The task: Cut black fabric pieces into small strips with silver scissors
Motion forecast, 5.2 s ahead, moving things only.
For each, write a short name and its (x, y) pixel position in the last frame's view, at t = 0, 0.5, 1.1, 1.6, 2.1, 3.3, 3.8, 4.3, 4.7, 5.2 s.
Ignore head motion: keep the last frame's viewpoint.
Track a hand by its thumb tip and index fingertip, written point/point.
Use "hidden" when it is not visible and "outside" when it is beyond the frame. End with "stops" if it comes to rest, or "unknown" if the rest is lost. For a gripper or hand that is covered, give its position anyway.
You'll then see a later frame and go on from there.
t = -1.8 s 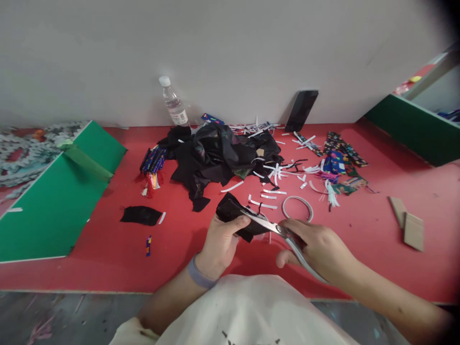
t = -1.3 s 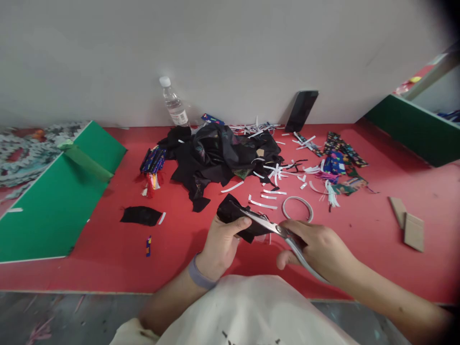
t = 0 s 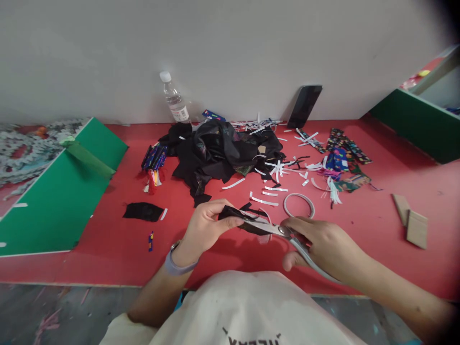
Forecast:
silver scissors: (286, 234) (286, 234) (284, 232) (284, 232) (287, 233) (298, 236) (303, 239) (307, 242) (300, 241) (297, 241)
left hand: (245, 219)/(242, 222) (243, 219)/(241, 221) (245, 221)/(242, 222) (244, 222)/(241, 224) (244, 223)/(240, 224) (237, 217)/(233, 219) (232, 212)/(230, 212) (233, 215)/(231, 214) (236, 219)/(234, 219) (236, 221)/(233, 223)
right hand: (278, 256)/(285, 234) (279, 248)/(287, 238) (276, 250)/(284, 235) (278, 249)/(286, 237) (278, 252)/(288, 236) (290, 265)/(296, 236) unknown

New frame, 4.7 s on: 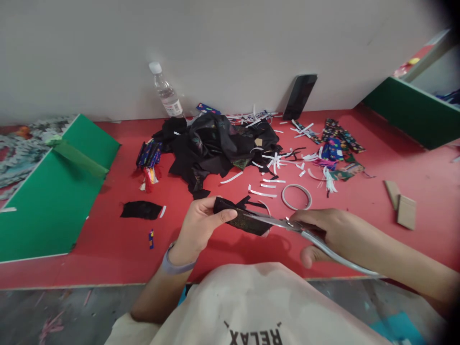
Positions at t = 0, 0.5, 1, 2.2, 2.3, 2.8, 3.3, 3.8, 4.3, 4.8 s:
silver scissors: (300, 229) (297, 229) (296, 229) (292, 227) (292, 227) (297, 230) (307, 238) (304, 237) (297, 227) (294, 229)
black fabric piece with green-gold pattern: (242, 218) (244, 220) (245, 220) (251, 224) (251, 224) (259, 228) (275, 241) (272, 242) (266, 228) (269, 233)
left hand: (237, 211)/(234, 211) (237, 213)/(234, 215) (239, 214)/(234, 218) (245, 218)/(239, 222) (246, 218)/(239, 222) (250, 222)/(243, 228) (267, 233)/(259, 237) (263, 234)/(255, 238) (259, 221)/(251, 226) (262, 226)/(259, 230)
right hand: (295, 259)/(296, 234) (293, 258)/(296, 235) (291, 262)/(296, 234) (286, 260)/(290, 229) (286, 260)/(291, 229) (293, 265)/(296, 235) (303, 273)/(306, 240) (298, 259)/(302, 244) (291, 261)/(294, 230) (290, 267)/(293, 230)

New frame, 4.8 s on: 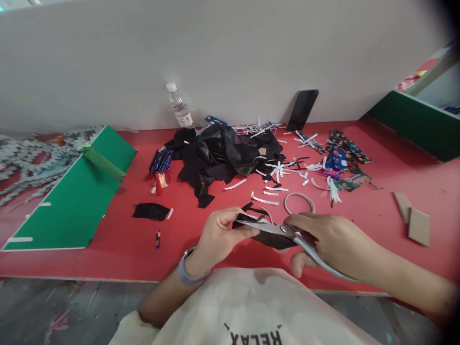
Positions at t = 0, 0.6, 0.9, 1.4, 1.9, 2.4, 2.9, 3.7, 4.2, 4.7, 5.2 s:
left hand: (259, 229)/(257, 232) (261, 231)/(256, 233) (259, 232)/(253, 235) (257, 231)/(255, 232) (255, 229)/(250, 234) (257, 231)/(253, 234) (257, 232)/(252, 235) (259, 235)/(251, 240) (259, 236)/(256, 238) stops

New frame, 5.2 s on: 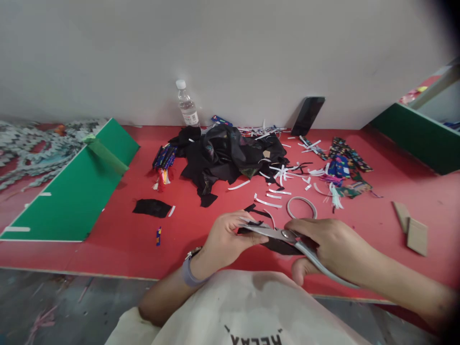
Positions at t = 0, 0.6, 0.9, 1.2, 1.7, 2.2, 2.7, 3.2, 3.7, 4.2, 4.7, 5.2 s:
silver scissors: (291, 239) (296, 240) (296, 240) (294, 239) (292, 238) (290, 237) (290, 236) (293, 233) (292, 208) (300, 203) (300, 210) (305, 219)
black fabric piece with green-gold pattern: (272, 241) (272, 241) (271, 241) (270, 239) (272, 240) (272, 240) (272, 241) (268, 236) (266, 230) (264, 218) (259, 215) (251, 218)
left hand: (268, 238)/(264, 241) (268, 238)/(262, 239) (267, 237)/(260, 240) (267, 235)/(261, 239) (268, 236)/(263, 239) (272, 236)/(271, 241) (269, 238)/(270, 236) (268, 231)/(269, 228) (268, 222)/(259, 226) (254, 206)/(264, 194) (270, 206)/(269, 205) (262, 207)/(259, 208)
right hand: (286, 274)/(291, 242) (290, 276)/(295, 246) (290, 276)/(297, 248) (286, 273)/(291, 245) (284, 271)/(291, 243) (283, 267)/(291, 244) (286, 271)/(290, 237) (285, 259)/(292, 238) (275, 227)/(277, 211) (276, 213)/(277, 203) (273, 214)/(280, 205) (292, 228)/(289, 213)

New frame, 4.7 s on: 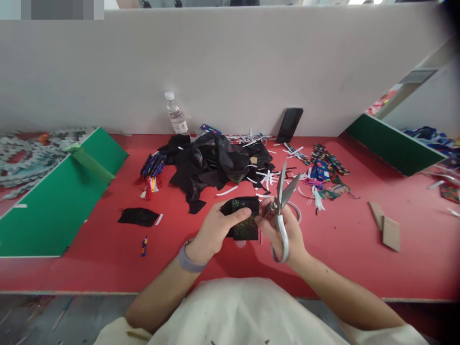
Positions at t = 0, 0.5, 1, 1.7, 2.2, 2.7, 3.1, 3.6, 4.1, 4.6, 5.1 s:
silver scissors: (280, 213) (284, 221) (289, 231) (289, 233) (289, 234) (286, 234) stops
black fabric piece with green-gold pattern: (241, 218) (234, 222) (233, 229) stops
left hand: (250, 209)/(251, 209) (243, 211)/(242, 212) (245, 222)/(237, 230) (243, 222)/(240, 227) (242, 222)/(243, 224) (247, 226)/(248, 227) (246, 226)/(247, 230) (248, 228)/(248, 230) (249, 229)/(251, 229) (247, 227)/(249, 227) (246, 226)/(247, 229)
right hand: (255, 217)/(261, 208) (273, 230)/(271, 216) (280, 245)/(278, 229) (281, 253)/(287, 238) (281, 258)/(294, 242) (280, 261)/(286, 238) (280, 263)/(292, 241) (280, 262)/(286, 238) (277, 261)/(287, 241) (278, 258)/(283, 236) (278, 261)/(289, 241)

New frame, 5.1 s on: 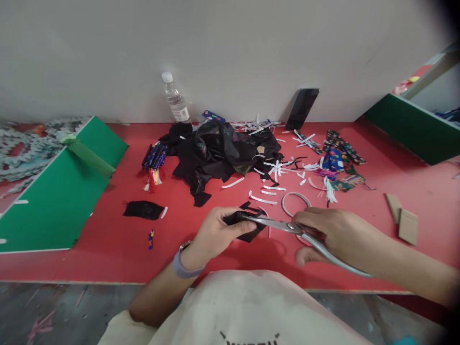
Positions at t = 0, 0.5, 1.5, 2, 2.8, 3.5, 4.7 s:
silver scissors: (300, 230) (298, 229) (293, 229) (291, 229) (293, 232) stops
black fabric piece with green-gold pattern: (247, 225) (247, 227) (248, 228) (250, 230) (253, 235) (254, 236) (256, 239)
left hand: (258, 224)/(258, 226) (259, 225)/(258, 230) (261, 228)/(263, 224) (263, 230)/(265, 223) (267, 235)/(267, 230) (268, 237)/(269, 233) (270, 243)/(272, 235)
right hand: (292, 260)/(303, 237) (292, 259)/(297, 231) (287, 257)/(294, 232) (286, 260)/(292, 232) (287, 265)/(291, 233) (288, 270)/(296, 238) (285, 270)/(297, 239)

